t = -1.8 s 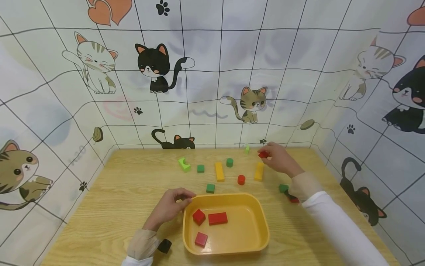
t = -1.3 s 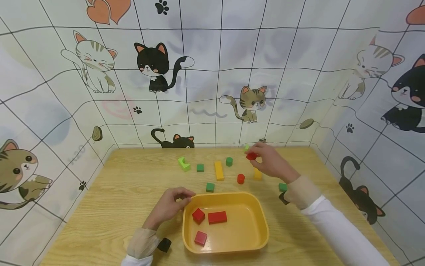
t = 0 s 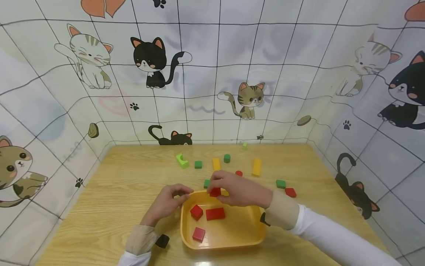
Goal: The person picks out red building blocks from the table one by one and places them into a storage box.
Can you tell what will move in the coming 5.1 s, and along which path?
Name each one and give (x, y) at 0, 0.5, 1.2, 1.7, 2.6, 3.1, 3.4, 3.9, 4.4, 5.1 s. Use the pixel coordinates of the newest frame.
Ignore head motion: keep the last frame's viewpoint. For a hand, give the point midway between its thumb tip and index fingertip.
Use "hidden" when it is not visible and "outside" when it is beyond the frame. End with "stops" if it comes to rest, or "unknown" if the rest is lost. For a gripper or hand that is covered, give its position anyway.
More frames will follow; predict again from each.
red square block: (215, 192) (212, 213) (215, 230) (215, 236) stops
right hand: (216, 198) (212, 218) (217, 238) (217, 243) (215, 234) (218, 204) (222, 187) (234, 166) (238, 167) (237, 176)

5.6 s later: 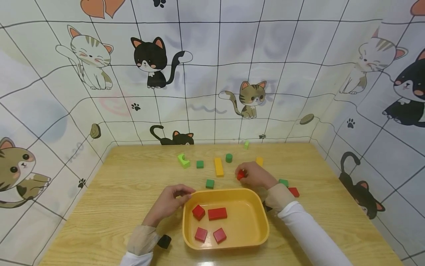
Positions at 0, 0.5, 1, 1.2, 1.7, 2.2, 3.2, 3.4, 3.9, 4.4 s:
red cylinder block: (241, 175) (243, 172) (242, 166) (240, 166) (231, 175) (226, 194) (231, 211) stops
right hand: (242, 178) (243, 176) (243, 169) (240, 169) (230, 180) (227, 200) (233, 217) (234, 218) (235, 219) (232, 212)

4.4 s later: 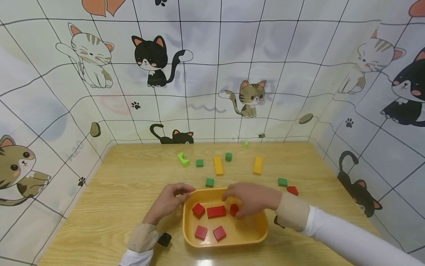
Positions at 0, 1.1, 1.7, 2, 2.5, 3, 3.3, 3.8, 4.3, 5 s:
red square block: (292, 191) (292, 191) (292, 191) (292, 191) (292, 189) (293, 189) (294, 189) (293, 179) (278, 173) (247, 180)
right hand: (232, 210) (261, 178) (283, 179) (289, 184) (291, 189) (292, 191) (293, 190) (292, 182) (276, 175) (247, 185)

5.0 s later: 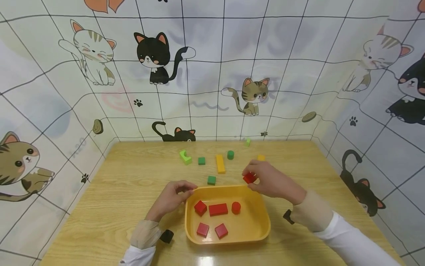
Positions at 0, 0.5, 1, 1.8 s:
red square block: (250, 178) (234, 197) (230, 214) (233, 228)
right hand: (249, 183) (234, 203) (232, 220) (236, 232)

